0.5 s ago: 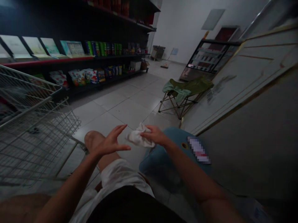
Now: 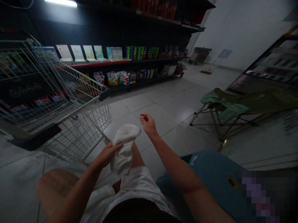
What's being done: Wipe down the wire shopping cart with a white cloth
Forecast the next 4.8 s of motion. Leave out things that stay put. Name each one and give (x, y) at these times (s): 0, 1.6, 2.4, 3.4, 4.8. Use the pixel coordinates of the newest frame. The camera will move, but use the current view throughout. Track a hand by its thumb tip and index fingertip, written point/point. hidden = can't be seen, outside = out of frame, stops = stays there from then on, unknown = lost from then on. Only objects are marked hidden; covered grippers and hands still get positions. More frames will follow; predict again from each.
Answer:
white cloth: (123, 147) (41, 123) (53, 121) (56, 132) (77, 130)
wire shopping cart: (58, 105) (33, 102) (25, 100) (4, 105) (2, 115)
left hand: (124, 144)/(126, 148) (2, 137)/(27, 137) (18, 137)/(30, 143) (27, 141)/(25, 131) (26, 150)/(22, 158)
right hand: (140, 115)/(139, 117) (48, 131)/(46, 125) (48, 117)/(64, 119) (44, 142)/(47, 138) (34, 116)/(58, 117)

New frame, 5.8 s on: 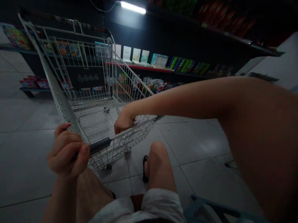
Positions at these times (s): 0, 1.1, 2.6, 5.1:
white cloth: (127, 138) (119, 135) (152, 119) hidden
wire shopping cart: (95, 102) (101, 102) (115, 99) (96, 101)
left hand: (90, 146)/(86, 153) (74, 134)/(69, 139) (122, 123)/(111, 127) (133, 142)/(118, 138)
right hand: (109, 109)/(125, 113) (106, 122)/(114, 119) (152, 125)/(148, 119) unknown

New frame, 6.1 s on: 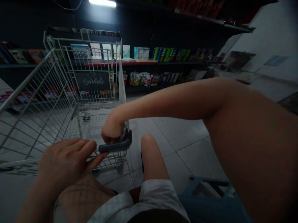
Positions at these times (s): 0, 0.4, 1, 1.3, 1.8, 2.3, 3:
white cloth: (124, 134) (92, 120) (115, 141) (117, 143) (115, 148) (106, 118) (101, 103)
wire shopping cart: (79, 105) (88, 106) (100, 108) (103, 107) (102, 106) (97, 106) (92, 106)
right hand: (101, 138)/(115, 140) (108, 123)/(102, 123) (111, 154)/(111, 141) (113, 153)/(111, 144) (111, 161)/(109, 149) (105, 130)/(97, 123) (108, 111)/(104, 113)

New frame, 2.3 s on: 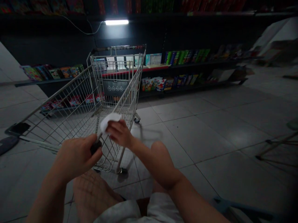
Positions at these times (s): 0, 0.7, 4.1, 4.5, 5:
white cloth: (109, 121) (104, 108) (120, 123) (113, 125) (100, 128)
wire shopping cart: (100, 110) (96, 110) (113, 115) (112, 115) (114, 117)
left hand: (99, 147)/(92, 150) (93, 147)/(86, 151) (97, 137)/(90, 142) stops
right hand: (108, 132)/(102, 125) (111, 115)/(108, 117) (110, 94)/(118, 98) unknown

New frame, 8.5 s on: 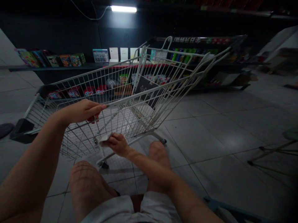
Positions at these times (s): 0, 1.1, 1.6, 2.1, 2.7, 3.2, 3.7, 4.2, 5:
white cloth: (105, 141) (80, 160) (107, 138) (125, 91) (130, 99) (136, 102) (137, 123) (132, 138) (147, 117)
left hand: (106, 108)/(98, 118) (105, 107)/(97, 117) (103, 107)/(96, 117) (102, 107)/(96, 117) (124, 97)/(120, 102) (130, 98)/(123, 105) (131, 98)/(122, 106) (130, 99)/(122, 106) (127, 100)/(119, 107)
right hand: (108, 145)/(105, 145) (84, 165)/(83, 163) (112, 145)/(107, 144) (123, 105)/(117, 100) (127, 111)/(121, 105) (133, 115)/(129, 108) (133, 132)/(130, 127) (135, 139)/(131, 138) (151, 120)/(148, 114)

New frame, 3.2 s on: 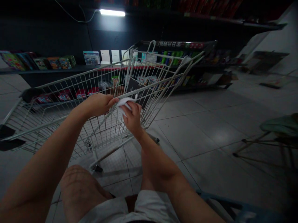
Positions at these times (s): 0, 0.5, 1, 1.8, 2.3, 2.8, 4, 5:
white cloth: (125, 103) (128, 124) (124, 139) (137, 117) (129, 120) (128, 109) (129, 94) (123, 116)
wire shopping cart: (105, 107) (106, 106) (107, 107) (105, 108) (101, 108) (92, 110) (85, 108) (82, 109)
left hand: (118, 100)/(112, 107) (118, 100)/(111, 108) (118, 101)/(111, 108) (114, 102)/(107, 109) (107, 103)/(100, 110) (107, 95)/(102, 100) (115, 93)/(109, 101) (123, 92)/(114, 101)
right hand: (123, 116)/(118, 109) (125, 133)/(122, 128) (128, 140)/(123, 139) (140, 120)/(137, 115) (131, 126)/(126, 120) (130, 116)/(127, 107) (132, 102)/(126, 94) (121, 123)/(119, 116)

